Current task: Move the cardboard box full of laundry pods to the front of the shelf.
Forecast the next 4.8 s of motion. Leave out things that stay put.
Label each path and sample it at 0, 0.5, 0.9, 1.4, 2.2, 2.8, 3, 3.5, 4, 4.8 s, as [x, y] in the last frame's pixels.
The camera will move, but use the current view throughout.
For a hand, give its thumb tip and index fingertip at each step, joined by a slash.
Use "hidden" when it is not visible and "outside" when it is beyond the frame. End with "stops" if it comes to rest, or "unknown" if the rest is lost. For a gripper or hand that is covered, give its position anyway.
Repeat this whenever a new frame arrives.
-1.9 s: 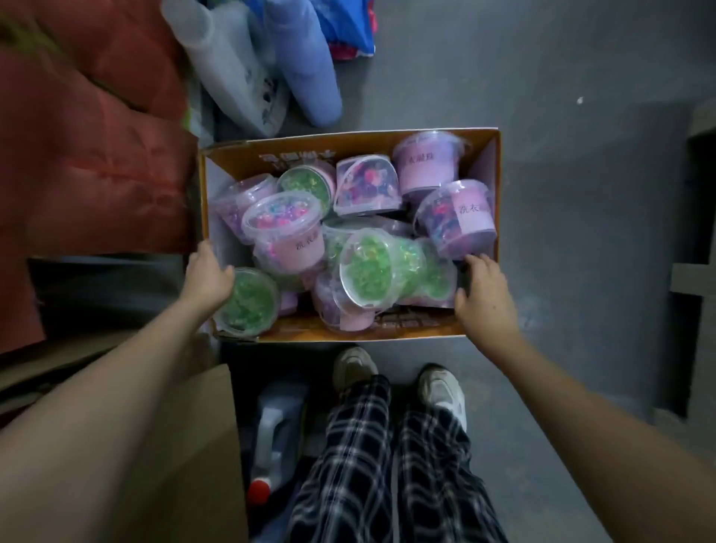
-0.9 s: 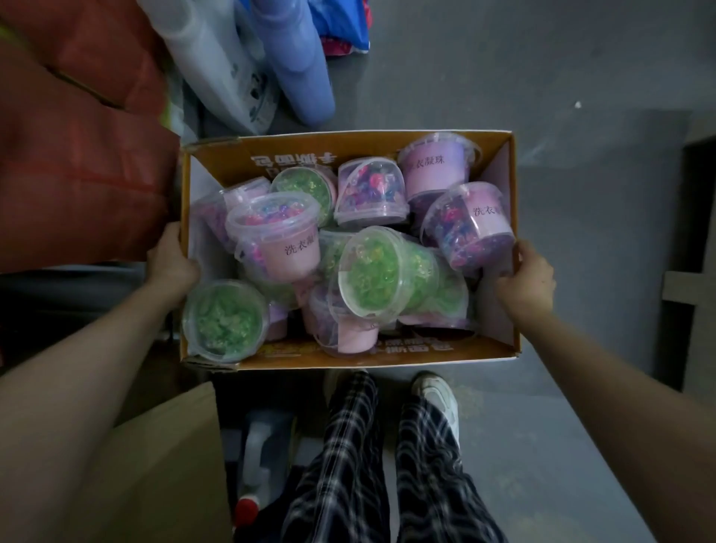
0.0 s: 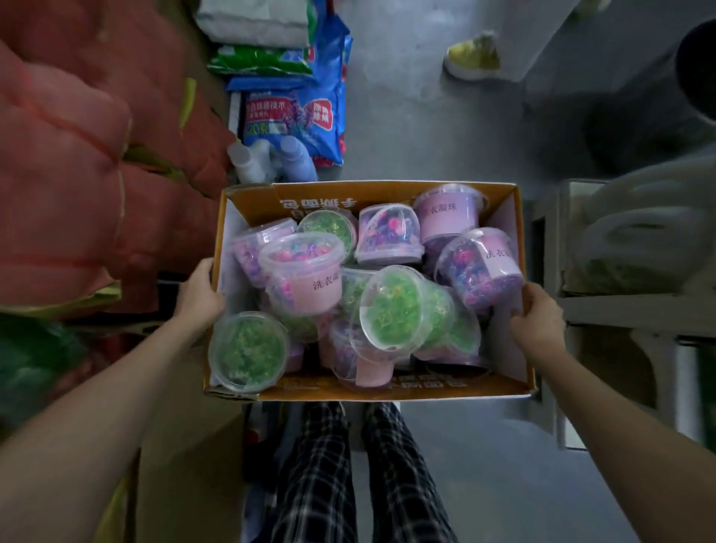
cardboard box of laundry pods: [369, 291] [350, 392] [310, 533] outside outside outside outside outside outside outside
left hand: [235, 281]/[224, 263] [150, 471]/[135, 441] outside outside unknown
right hand: [512, 307]/[516, 289] [560, 398]/[552, 371] outside/[544, 489] outside outside outside outside outside outside outside

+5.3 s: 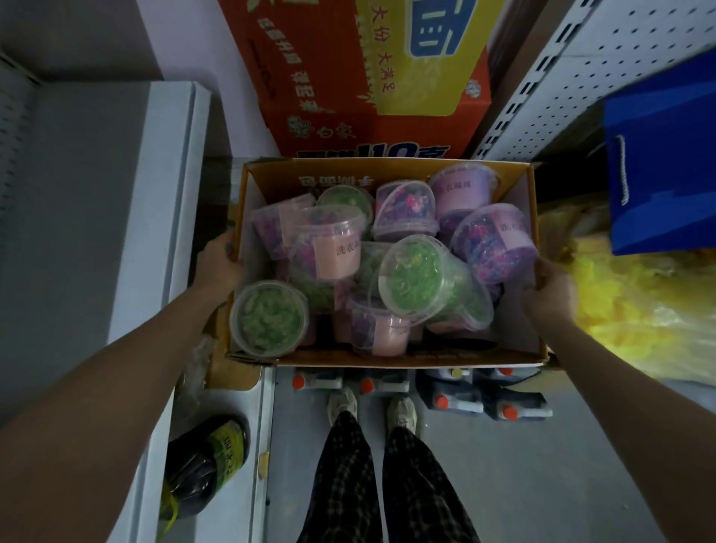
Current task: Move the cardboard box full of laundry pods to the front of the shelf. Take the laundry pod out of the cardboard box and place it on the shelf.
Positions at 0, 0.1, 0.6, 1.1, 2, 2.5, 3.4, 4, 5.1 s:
tub of green laundry pods: [417, 277] [417, 277] [417, 277] [417, 277] [417, 277] [417, 277] [418, 283] [427, 276] [93, 239]
left hand: [253, 258]/[253, 239] [256, 264]/[256, 246] [269, 276]/[250, 241] [272, 283]/[245, 249] [255, 315]/[240, 282] [257, 315]/[243, 278] [344, 272]/[285, 224] [340, 261]/[292, 219] unknown
right hand: [527, 288]/[522, 266] [523, 291]/[520, 269] [518, 287]/[526, 263] [515, 290]/[533, 260] [504, 319]/[517, 274] [469, 327]/[476, 279] [412, 324]/[435, 266] [424, 319]/[450, 275] outside/[89, 321]

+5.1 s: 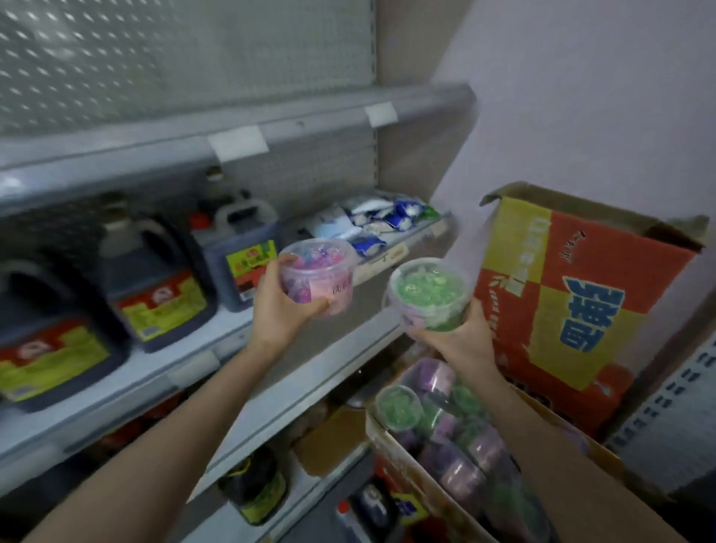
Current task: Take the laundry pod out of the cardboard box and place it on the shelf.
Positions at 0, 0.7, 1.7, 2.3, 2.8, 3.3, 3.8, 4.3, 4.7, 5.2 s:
tub of pink-purple laundry pods: [319, 275] outside outside outside stops
tub of green laundry pods: [428, 296] [170, 94] outside outside stops
left hand: [330, 303]/[298, 261] outside outside outside [94, 258]/[90, 230] [316, 319]/[322, 298] [397, 356]/[397, 349] [431, 392]/[428, 373] [447, 380]/[422, 356] [446, 374]/[428, 344]
right hand: [406, 332]/[449, 296] [164, 146]/[210, 108] outside outside [259, 255]/[249, 238] [435, 343]/[427, 329] [479, 400]/[477, 392] [476, 443]/[493, 426] [461, 432]/[503, 429] [462, 430]/[501, 429]

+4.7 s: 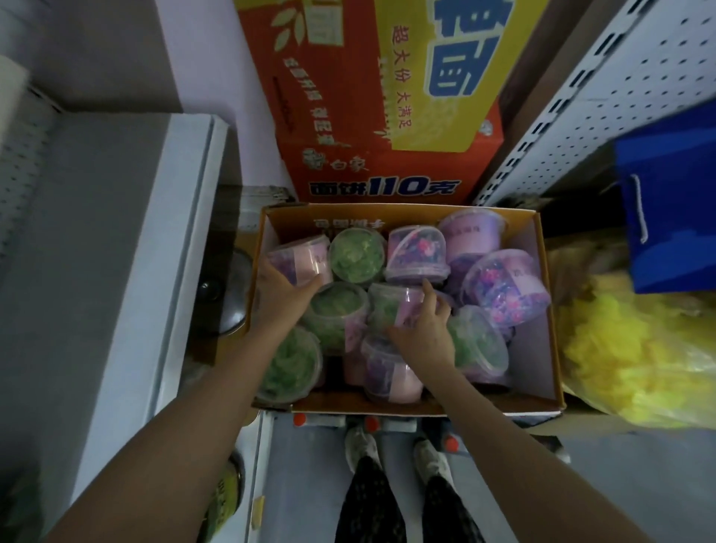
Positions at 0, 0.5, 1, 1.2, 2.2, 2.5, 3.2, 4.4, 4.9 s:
tub of pink-purple laundry pods: [300, 263] [296, 255] [197, 255] outside hidden hidden hidden hidden hidden
tub of green laundry pods: [401, 310] [403, 311] [404, 295] [389, 304] hidden hidden hidden hidden hidden
left hand: [327, 275]/[268, 255] [319, 267]/[263, 237] [247, 296]/[97, 254] [32, 432]/outside unknown
right hand: [384, 324]/[424, 279] [386, 326]/[426, 287] [392, 340]/[444, 257] [356, 391]/[425, 235] unknown

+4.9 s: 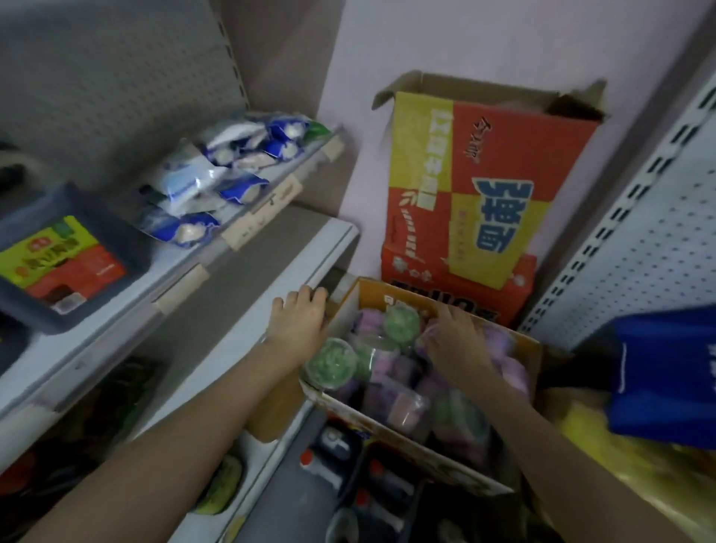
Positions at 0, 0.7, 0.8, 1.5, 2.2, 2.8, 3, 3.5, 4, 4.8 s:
tub of green laundry pods: [375, 356] [375, 356] [376, 354] [381, 356] [363, 285] [154, 207] outside hidden outside outside
tub of pink-purple laundry pods: [397, 405] [397, 405] [397, 405] [400, 398] [421, 321] [304, 201] [187, 131] outside outside outside
left hand: [327, 318]/[322, 291] [371, 359]/[359, 328] [378, 359]/[361, 327] [392, 364]/[378, 333] [380, 303]/[354, 271] [176, 230]/[92, 179] outside unknown
right hand: [430, 334]/[432, 305] [433, 380]/[441, 357] [431, 381]/[441, 361] [385, 396]/[414, 388] [402, 331]/[433, 308] [278, 229]/[319, 165] [156, 170]/[200, 77] outside outside outside

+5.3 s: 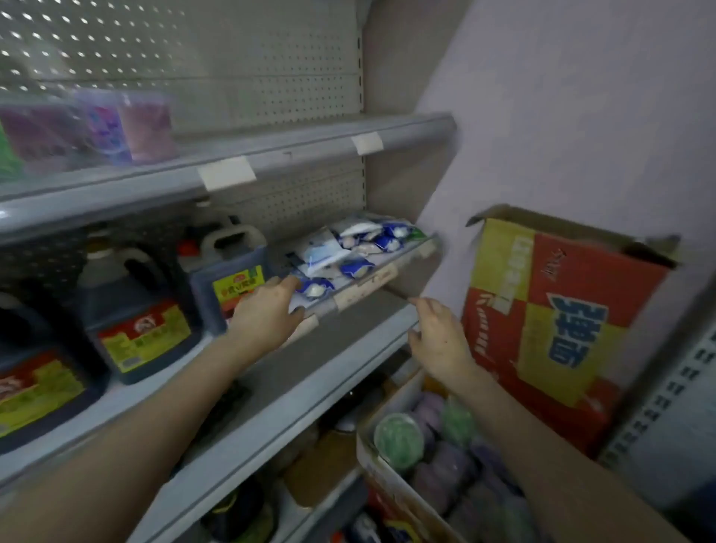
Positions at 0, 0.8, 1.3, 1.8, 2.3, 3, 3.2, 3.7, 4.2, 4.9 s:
tub of green laundry pods: [459, 421] [459, 421] [459, 421] [462, 423] [456, 434] [453, 402] [454, 411] [444, 409] [440, 405] [434, 390]
tub of pink-purple laundry pods: [500, 440] [500, 440] [500, 440] [499, 438] [499, 446] [493, 442] [492, 441] [490, 442] [490, 447] [487, 429]
left hand: [303, 304]/[299, 284] [400, 383]/[404, 376] [420, 408]/[423, 401] [458, 399]/[454, 398] [482, 412]/[457, 397] [458, 395]/[445, 378] [459, 407]/[446, 385] [450, 408]/[438, 393] [446, 405]/[440, 400] [443, 398]/[436, 392]
right hand: [412, 331]/[411, 298] [485, 436]/[492, 419] [489, 457]/[500, 445] [489, 429]/[523, 443] [482, 434]/[522, 452] [518, 461]/[520, 434] [517, 477]/[503, 425] [514, 473]/[481, 425] [509, 458]/[485, 431] [476, 446]/[502, 415]

